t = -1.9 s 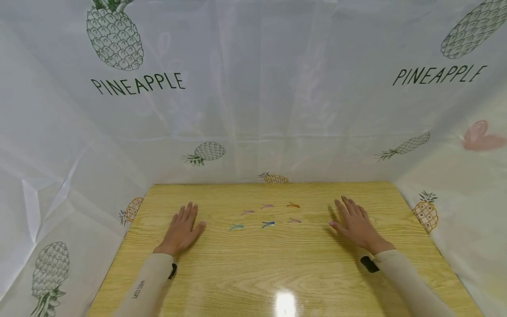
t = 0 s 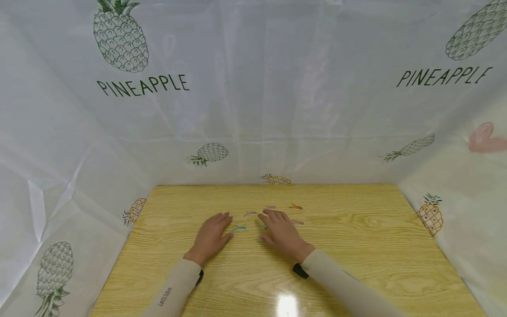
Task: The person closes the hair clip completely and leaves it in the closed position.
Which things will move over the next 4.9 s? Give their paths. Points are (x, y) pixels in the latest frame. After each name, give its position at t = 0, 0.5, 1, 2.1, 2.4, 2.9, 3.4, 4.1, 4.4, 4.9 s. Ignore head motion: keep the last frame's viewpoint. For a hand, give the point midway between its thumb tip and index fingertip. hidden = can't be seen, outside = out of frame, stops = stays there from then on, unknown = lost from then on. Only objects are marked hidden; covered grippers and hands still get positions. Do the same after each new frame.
light blue hair clip: (239, 228) (239, 228) (239, 228) (240, 229) (242, 231) (247, 234) (250, 239) (250, 246) stops
left hand: (232, 229) (234, 231) (235, 232) (238, 233) (241, 234) (245, 240) (246, 245) (247, 251) stops
right hand: (260, 229) (246, 231) (243, 232) (246, 232) (249, 235) (253, 240) (254, 245) (254, 250) stops

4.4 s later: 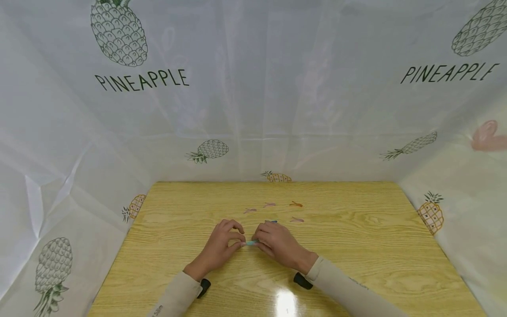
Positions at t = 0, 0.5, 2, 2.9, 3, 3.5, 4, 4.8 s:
light blue hair clip: (250, 243) (248, 241) (228, 235) (228, 236) (228, 235) hidden hidden (227, 236)
left hand: (246, 249) (244, 248) (224, 241) (224, 240) (224, 239) (237, 235) (254, 232) (261, 229)
right hand: (254, 249) (251, 246) (229, 240) (231, 240) (231, 240) (243, 232) (265, 227) (278, 223)

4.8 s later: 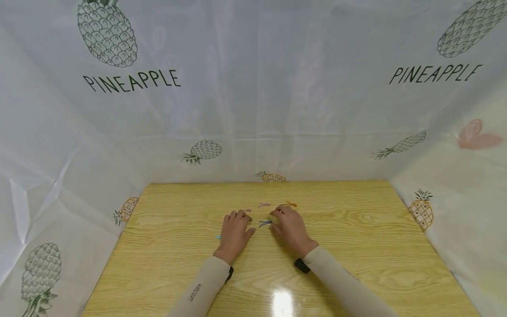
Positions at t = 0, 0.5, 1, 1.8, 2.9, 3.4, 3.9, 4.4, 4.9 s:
dark blue hair clip: (265, 223) (265, 223) (265, 223) (264, 223) (260, 225) (258, 229) (257, 232) (256, 237) (256, 238)
left hand: (255, 229) (258, 229) (262, 230) (261, 229) (257, 230) (255, 233) (254, 238) (254, 241) (253, 243)
right hand: (272, 223) (272, 223) (270, 225) (270, 228) (266, 231) (264, 233) (262, 237) (261, 240) (261, 243)

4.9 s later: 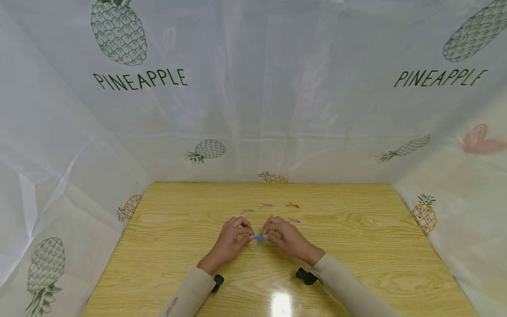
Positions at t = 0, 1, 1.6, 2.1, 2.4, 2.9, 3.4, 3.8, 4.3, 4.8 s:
left hand: (256, 243) (258, 242) (257, 240) (257, 239) (256, 240) (255, 240) (256, 242) (256, 242) (250, 230) (242, 218)
right hand: (264, 243) (264, 242) (264, 240) (262, 240) (261, 240) (260, 241) (260, 242) (261, 242) (264, 233) (259, 221)

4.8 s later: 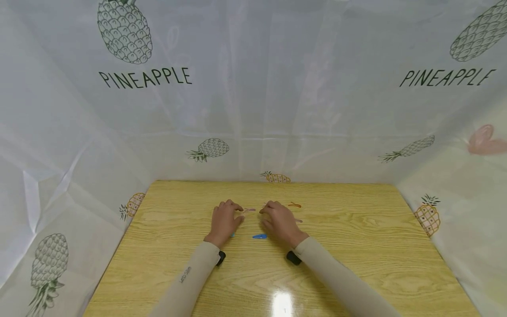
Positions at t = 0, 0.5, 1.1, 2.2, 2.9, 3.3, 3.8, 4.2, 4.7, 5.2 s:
pink hair clip: (250, 210) (250, 210) (249, 210) (249, 213) (253, 223) (254, 226) (258, 231) (259, 235) (259, 238) (260, 243)
left hand: (245, 217) (245, 213) (246, 212) (247, 216) (250, 224) (252, 231) (256, 237) (256, 240) (256, 244) (257, 249)
right hand: (262, 220) (256, 213) (253, 212) (253, 216) (256, 229) (259, 232) (263, 236) (265, 240) (264, 243) (265, 248)

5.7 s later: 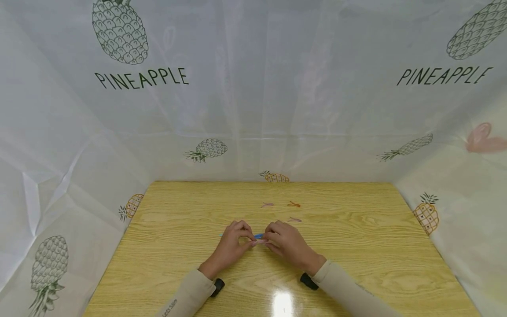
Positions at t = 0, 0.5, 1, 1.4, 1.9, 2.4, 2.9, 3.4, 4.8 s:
pink hair clip: (259, 242) (258, 244) (255, 248) (248, 253) (238, 256) (228, 248) (224, 245) (223, 244) (229, 244)
left hand: (257, 248) (257, 249) (252, 253) (244, 260) (234, 262) (225, 254) (222, 251) (222, 249) (235, 239)
right hand: (264, 248) (263, 247) (259, 252) (251, 258) (241, 262) (231, 252) (227, 249) (226, 249) (245, 237)

